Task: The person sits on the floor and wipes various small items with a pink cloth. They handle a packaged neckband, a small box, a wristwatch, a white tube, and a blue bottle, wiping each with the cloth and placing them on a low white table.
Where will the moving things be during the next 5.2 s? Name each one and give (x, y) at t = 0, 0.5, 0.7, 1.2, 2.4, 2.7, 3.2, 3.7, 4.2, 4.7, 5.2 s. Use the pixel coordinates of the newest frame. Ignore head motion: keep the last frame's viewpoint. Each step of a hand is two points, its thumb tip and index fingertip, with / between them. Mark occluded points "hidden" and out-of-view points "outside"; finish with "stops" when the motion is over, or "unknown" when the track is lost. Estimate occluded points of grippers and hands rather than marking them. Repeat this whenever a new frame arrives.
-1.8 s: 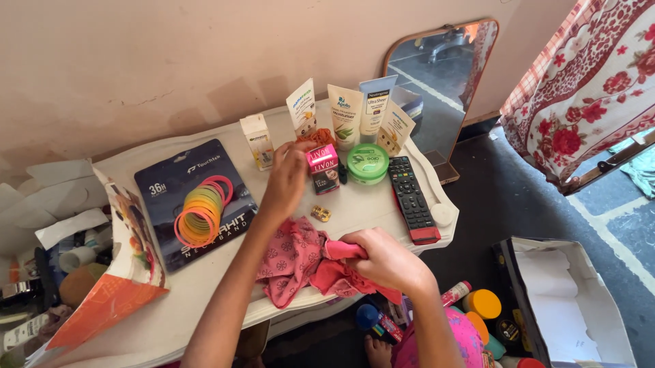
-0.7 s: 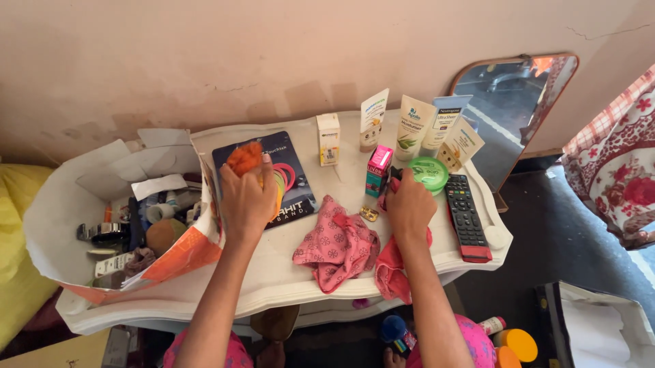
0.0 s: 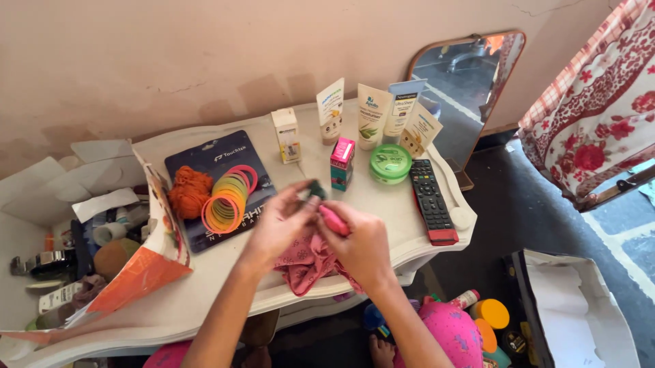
pink wiping cloth: (334, 223) (409, 259) (410, 229) (373, 198) (372, 278) (492, 279) (377, 236) (341, 260) (350, 243) (345, 248) (331, 266)
dark green hair tie: (315, 191) (217, 190) stops
small gold hair clip: (337, 209) (337, 209) (337, 209) (337, 209) (355, 204) (534, 197) (477, 279) stops
black wristwatch: (39, 264) (39, 264) (39, 264) (39, 264) (39, 264) (39, 264) (39, 264) (39, 264) (49, 253) (59, 242) outside
left hand: (312, 199)/(315, 184) (286, 190)/(264, 166) (359, 185)/(326, 146) (332, 166)/(330, 134) (260, 219)/(257, 213) (276, 224)/(274, 217) (287, 236)/(283, 218) (44, 258)/(46, 246) (52, 247)/(60, 246) (53, 259)/(60, 241) outside
right hand: (320, 216)/(327, 196) (395, 204)/(412, 192) (394, 179)/(406, 164) (364, 189)/(372, 174) (351, 214)/(360, 203) (510, 208)/(538, 203) (367, 218)/(371, 193) (316, 233)/(317, 230) (339, 229)/(340, 227) (328, 229)/(328, 227) (301, 226)/(300, 222)

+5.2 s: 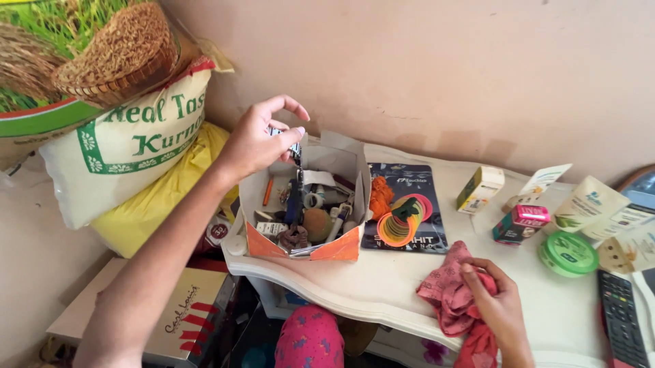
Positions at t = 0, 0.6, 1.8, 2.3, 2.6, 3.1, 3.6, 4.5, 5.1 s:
pink wiping cloth: (478, 322) (365, 243) (394, 228) (383, 239) (398, 247) (506, 226) (450, 213) (437, 230) (425, 227)
black wristwatch: (291, 148) (350, 163) (351, 173) (338, 163) (326, 163) (436, 222) (431, 230) (424, 243) (410, 243)
left hand: (302, 134)/(306, 124) (300, 122)/(290, 109) (324, 158)/(320, 137) (356, 157)/(343, 160) (332, 129)/(312, 147) (432, 213)/(444, 211) (422, 213)/(435, 218) (424, 219)/(439, 224) (414, 219)/(429, 220)
right hand: (464, 269)/(460, 265) (347, 189)/(360, 197) (352, 187)/(357, 163) (349, 192)/(348, 182) (371, 200)/(368, 204) (498, 179)/(490, 175) (453, 253)/(443, 217) (442, 231)/(435, 217) (427, 236)/(428, 203)

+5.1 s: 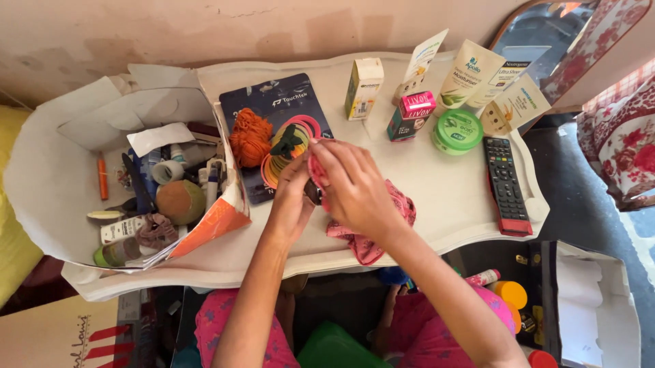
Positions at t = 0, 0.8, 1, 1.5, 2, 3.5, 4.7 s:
pink wiping cloth: (319, 174) (366, 190) (389, 163) (328, 184) (336, 194) (375, 194) (337, 188)
black wristwatch: (312, 190) (329, 184) (300, 182) (301, 161) (297, 160) (270, 146) (311, 145)
left hand: (309, 158)/(326, 154) (322, 163)/(338, 177) (291, 151)/(307, 160) (286, 148)/(296, 132) (277, 143)/(279, 123) (249, 135)/(245, 109) (311, 154)/(312, 121)
right hand: (326, 182)/(313, 144) (366, 161)/(365, 145) (410, 136)/(405, 118) (322, 171)/(315, 153) (320, 193)/(311, 179) (372, 163)/(362, 160) (333, 168)/(325, 148)

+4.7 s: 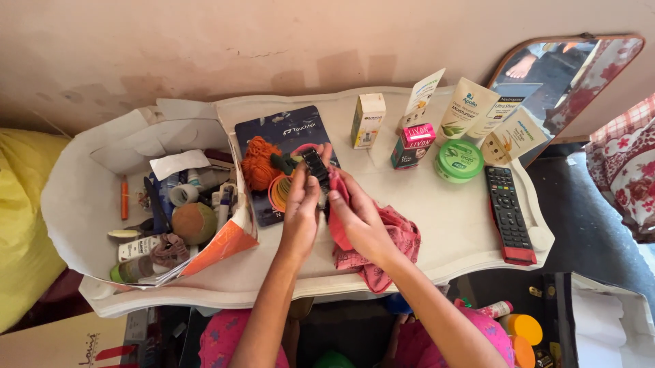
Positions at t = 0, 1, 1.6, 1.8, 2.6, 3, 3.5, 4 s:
pink wiping cloth: (340, 210) (350, 202) (350, 218) (351, 217) (371, 206) (358, 197) (339, 218) (342, 237)
black wristwatch: (316, 169) (333, 165) (346, 168) (348, 165) (330, 212) (314, 200) (310, 189) (321, 198)
left hand: (316, 178)/(318, 147) (324, 183)/(324, 152) (333, 203)/(338, 155) (337, 204)/(337, 158) (326, 206)/(333, 178) (298, 178)/(311, 159) (295, 176)/(294, 143) (313, 183)/(323, 159)
right hand: (336, 190)/(329, 171) (375, 165)/(348, 152) (341, 183)/(335, 179) (347, 174)/(339, 174) (378, 154)/(365, 154) (373, 170)/(357, 165) (337, 184)/(323, 180) (322, 199)/(316, 197)

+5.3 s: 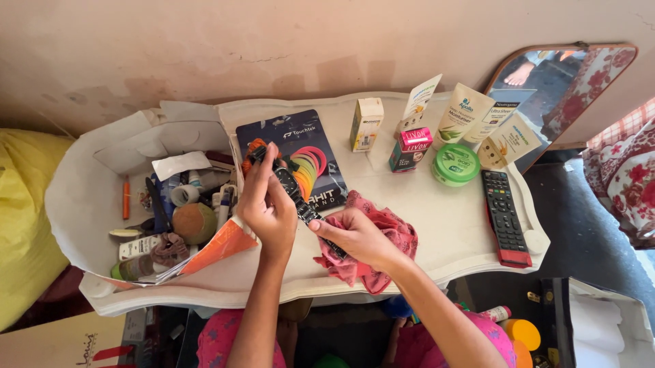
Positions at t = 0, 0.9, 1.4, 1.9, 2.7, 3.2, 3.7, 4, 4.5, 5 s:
pink wiping cloth: (343, 258) (321, 236) (322, 251) (344, 278) (335, 196) (356, 234) (374, 218) (377, 218) (373, 220) (362, 226)
black wristwatch: (295, 196) (292, 190) (280, 188) (280, 153) (321, 159) (342, 184) (310, 168) (327, 171) (330, 165) (330, 172)
left hand: (267, 174)/(269, 144) (277, 183)/(284, 160) (253, 164)/(255, 144) (256, 137)/(260, 119) (318, 162)/(320, 139) (338, 168)/(344, 139) (304, 147)/(302, 121) (318, 158)/(320, 124) (301, 151)/(316, 123) (225, 160)/(228, 141)
right hand: (315, 222)/(329, 248) (308, 218)/(300, 194) (307, 236)/(306, 231) (331, 268)/(328, 266) (355, 209)/(341, 197) (338, 194)/(333, 178) (393, 160)/(382, 183) (398, 159)/(392, 186) (387, 163)/(385, 188) (337, 178)/(352, 178)

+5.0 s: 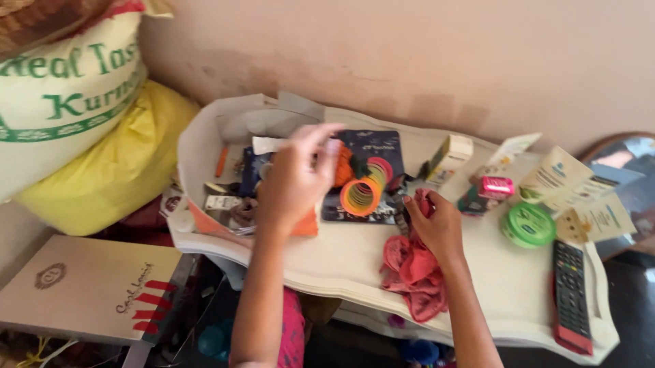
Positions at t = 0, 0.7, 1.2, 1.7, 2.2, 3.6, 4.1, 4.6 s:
pink wiping cloth: (418, 250) (403, 241) (400, 244) (399, 247) (398, 247) (406, 222) (398, 212) (406, 208)
black wristwatch: (401, 191) (403, 172) (392, 157) stops
small white tube: (221, 203) (221, 203) (221, 203) (221, 203) (232, 205) (359, 163) (378, 179) (382, 181)
left hand: (327, 150)/(334, 135) (268, 192)/(265, 189) (236, 171)/(230, 159) (225, 191)/(231, 187) (216, 212)/(220, 200) (351, 173)/(349, 162) (377, 187)/(382, 175) (379, 192)/(381, 178)
right hand: (408, 198)/(420, 202) (396, 199)/(402, 182) (385, 207)/(385, 191) (385, 205)/(385, 182) (383, 204)/(383, 180) (420, 171)/(406, 177) (403, 183)/(395, 165) (438, 162)/(429, 161)

